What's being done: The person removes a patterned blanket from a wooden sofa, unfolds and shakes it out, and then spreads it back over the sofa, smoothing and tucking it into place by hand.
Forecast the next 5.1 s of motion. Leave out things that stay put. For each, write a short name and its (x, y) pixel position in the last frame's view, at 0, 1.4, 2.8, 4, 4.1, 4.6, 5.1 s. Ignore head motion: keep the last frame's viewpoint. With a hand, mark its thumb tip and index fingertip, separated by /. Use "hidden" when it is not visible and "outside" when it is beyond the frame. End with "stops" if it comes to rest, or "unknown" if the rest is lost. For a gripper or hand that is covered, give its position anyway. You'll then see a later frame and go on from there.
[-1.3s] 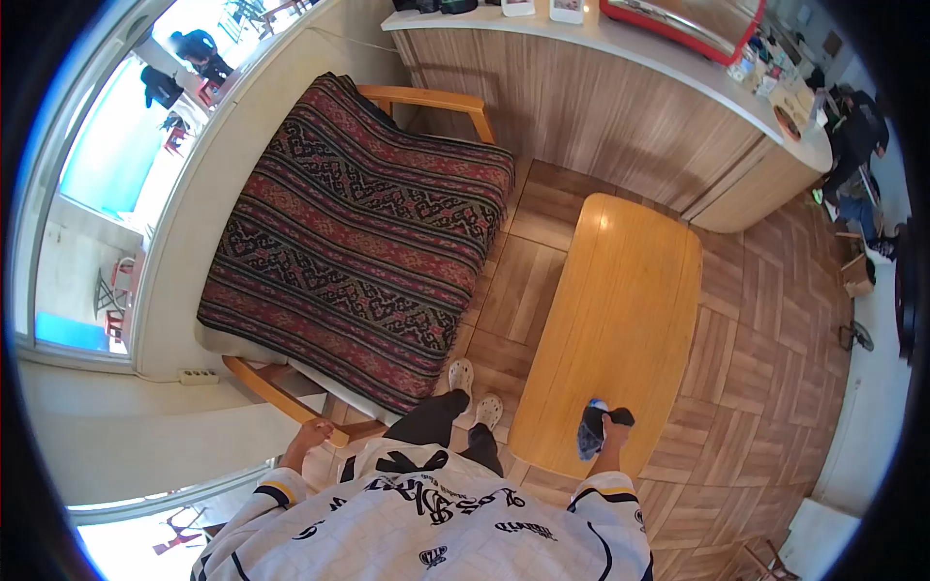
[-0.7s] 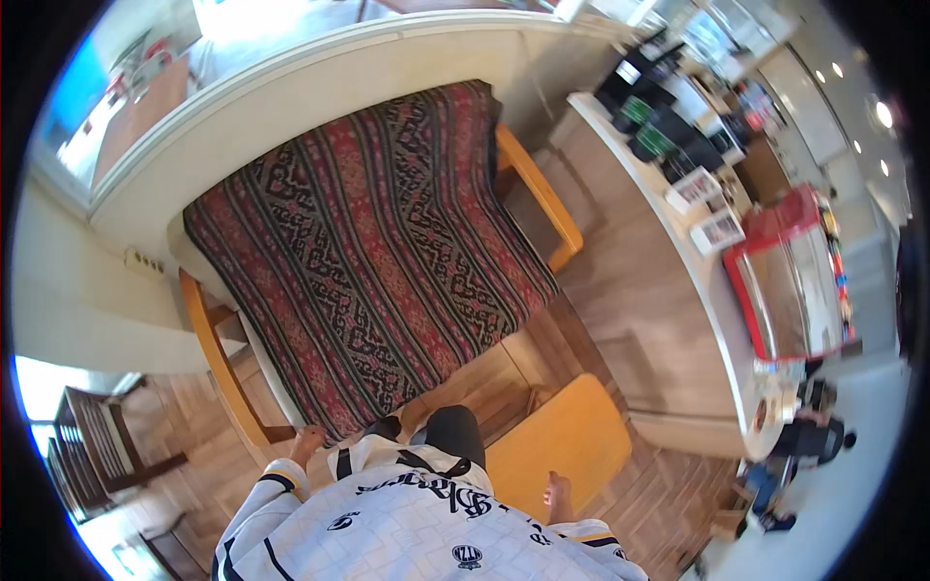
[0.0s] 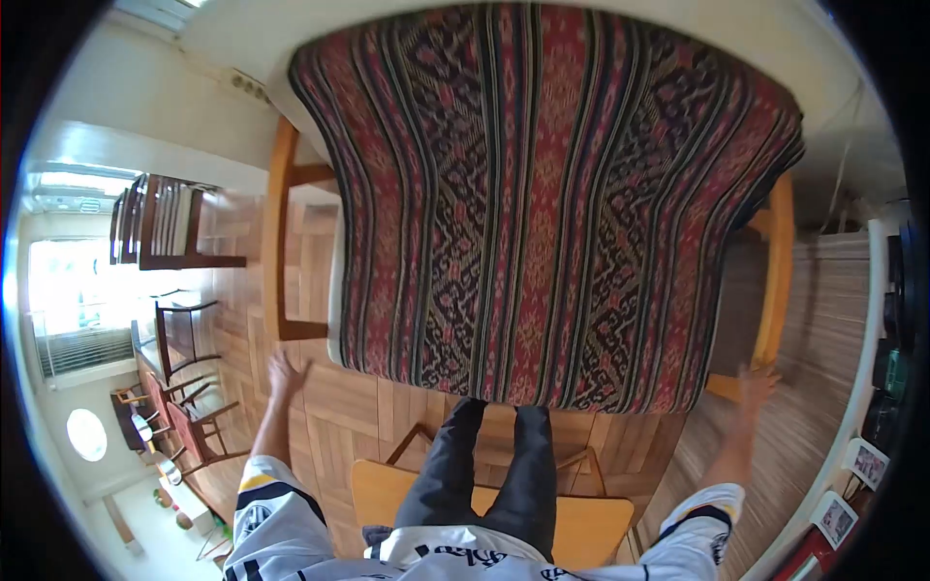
red and black patterned blanket: (538, 218) (538, 218) (566, 177) (535, 302) (530, 303) (519, 304) (505, 310)
left hand: (309, 363)/(280, 346) (293, 275)/(265, 268) (286, 167)/(295, 173) (304, 345)/(314, 342) (285, 350)/(293, 348) (245, 376)/(254, 369) (226, 413)/(234, 403)
right hand: (745, 366)/(778, 363) (757, 324)/(783, 314) (802, 194)/(796, 196) (743, 399)/(738, 393) (758, 403)/(752, 395) (779, 396)/(768, 392) (804, 429)/(794, 424)

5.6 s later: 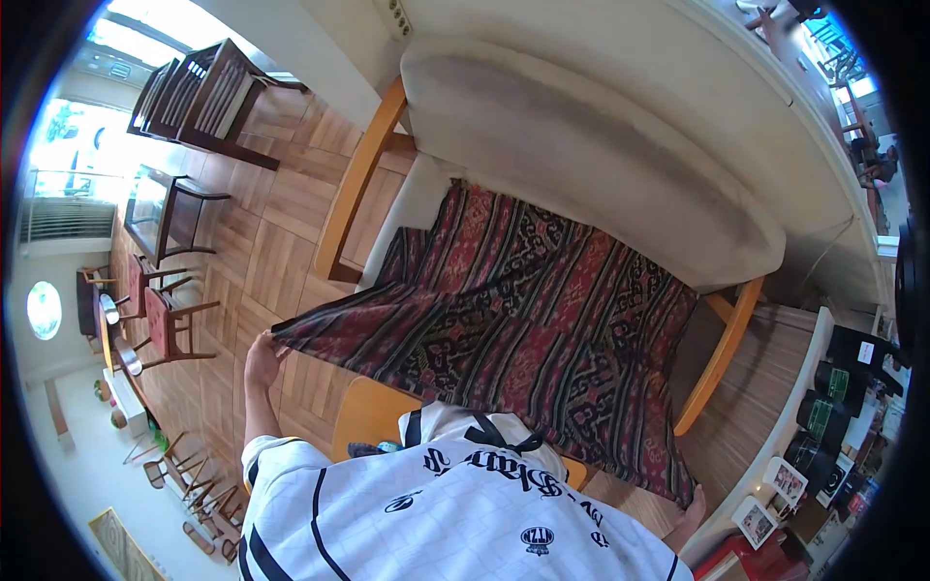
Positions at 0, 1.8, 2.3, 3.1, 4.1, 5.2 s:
red and black patterned blanket: (530, 327) (564, 290) (749, 255) (598, 321) (632, 315) hidden
left hand: (268, 328)/(277, 331) (101, 64)/(109, 51) (140, 35)/(149, 22) (254, 312)/(255, 329) (246, 193)/(256, 199) unknown

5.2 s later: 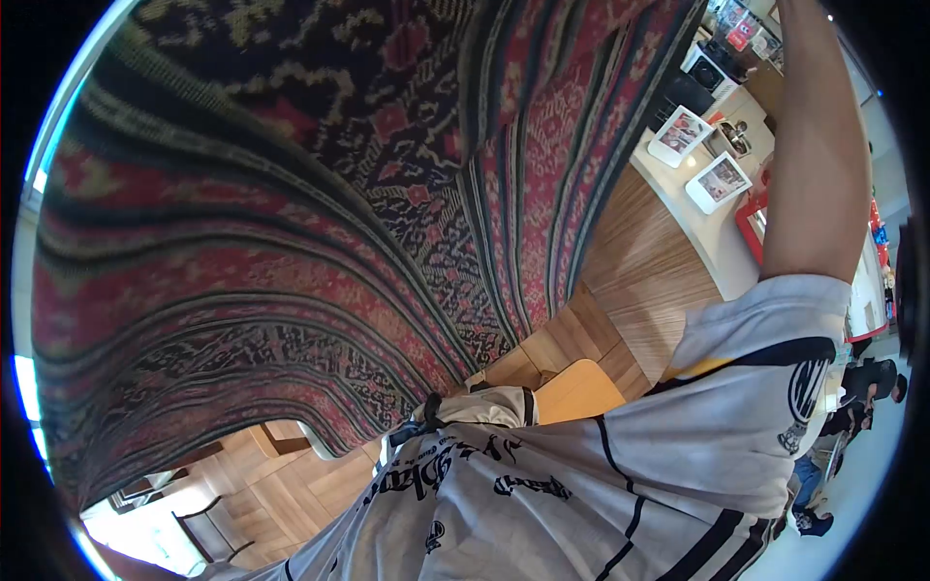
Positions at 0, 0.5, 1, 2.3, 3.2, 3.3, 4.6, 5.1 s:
red and black patterned blanket: hidden (396, 367) (382, 389) (191, 294) (279, 230) (282, 233) (322, 250) (322, 241)

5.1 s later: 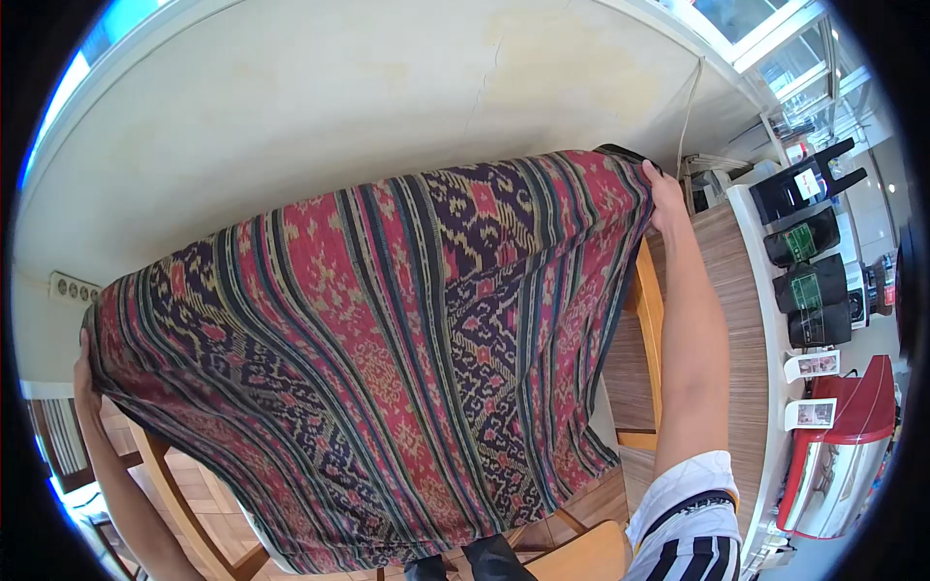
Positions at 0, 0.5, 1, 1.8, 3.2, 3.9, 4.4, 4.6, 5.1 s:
red and black patterned blanket: (385, 363) (360, 344) (370, 349) (389, 356) (415, 461) (407, 433) (405, 454) stops
left hand: (84, 334)/(99, 334) (109, 299)/(104, 320) (104, 306)/(102, 325) (102, 333)/(105, 341) (322, 562)/(315, 563) (301, 517)/(299, 512) outside outside outside/(298, 577)
right hand: (645, 162)/(635, 166) (599, 163)/(614, 166) (616, 161)/(618, 175) (615, 188)/(616, 200) (586, 482)/(597, 480) (578, 432)/(575, 447) (587, 528)/(594, 535) (600, 555)/(605, 559) (581, 498)/(600, 487)

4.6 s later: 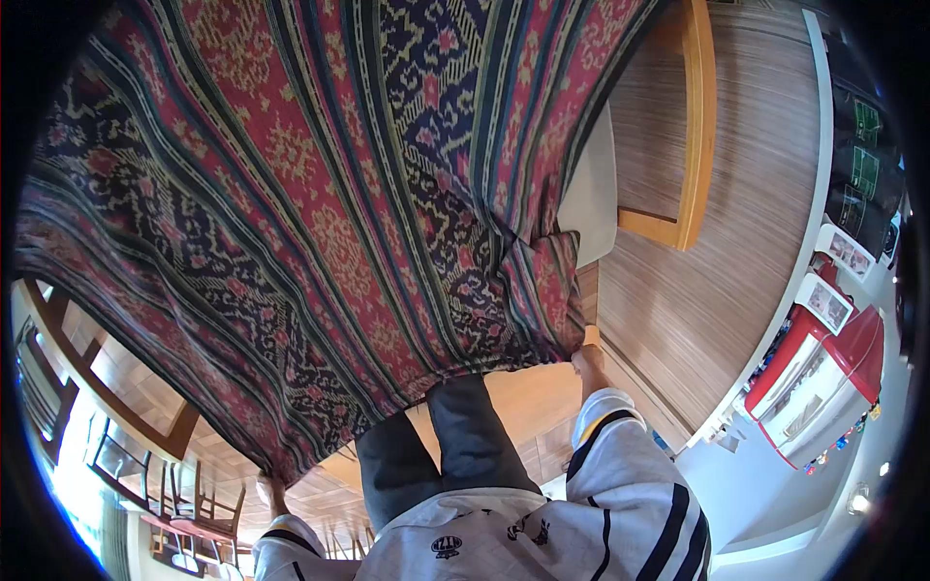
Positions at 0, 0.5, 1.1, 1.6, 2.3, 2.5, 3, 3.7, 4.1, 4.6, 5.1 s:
red and black patterned blanket: (320, 196) (321, 198) (322, 186) (277, 100) (90, 141) (51, 179) (83, 171) hidden hidden (115, 57) hidden
left hand: (274, 467)/(268, 470) (247, 410)/(226, 409) (228, 388)/(213, 389) (102, 314)/(97, 316) unknown
right hand: (577, 351)/(582, 358) (566, 265)/(590, 254) (615, 252)/(631, 245) (620, 87)/(633, 83) unknown

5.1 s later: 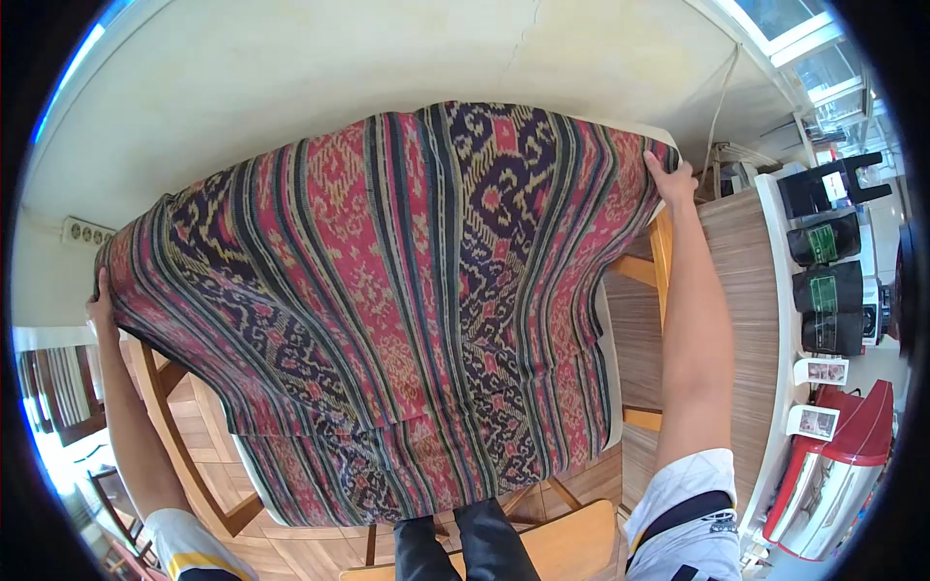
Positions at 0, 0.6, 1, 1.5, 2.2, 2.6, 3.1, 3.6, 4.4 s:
red and black patterned blanket: (400, 312) (398, 368) (420, 422) (410, 431) (402, 437) (395, 438) (387, 442) (399, 478) (390, 388)
left hand: (105, 269)/(99, 295) (132, 428)/(139, 408) (270, 503)/(273, 503) (250, 537)/(246, 529) (282, 554)/(281, 548) (287, 542)/(302, 549) (287, 563)/(284, 559) outside (159, 536)/(163, 537)
right hand: (646, 156)/(689, 165) (690, 283)/(685, 273) (612, 407)/(616, 401) (632, 444)/(635, 436) (635, 438)/(636, 436) (617, 432)/(617, 429) (640, 444)/(642, 440) (710, 444)/(707, 448) (684, 408)/(687, 412)

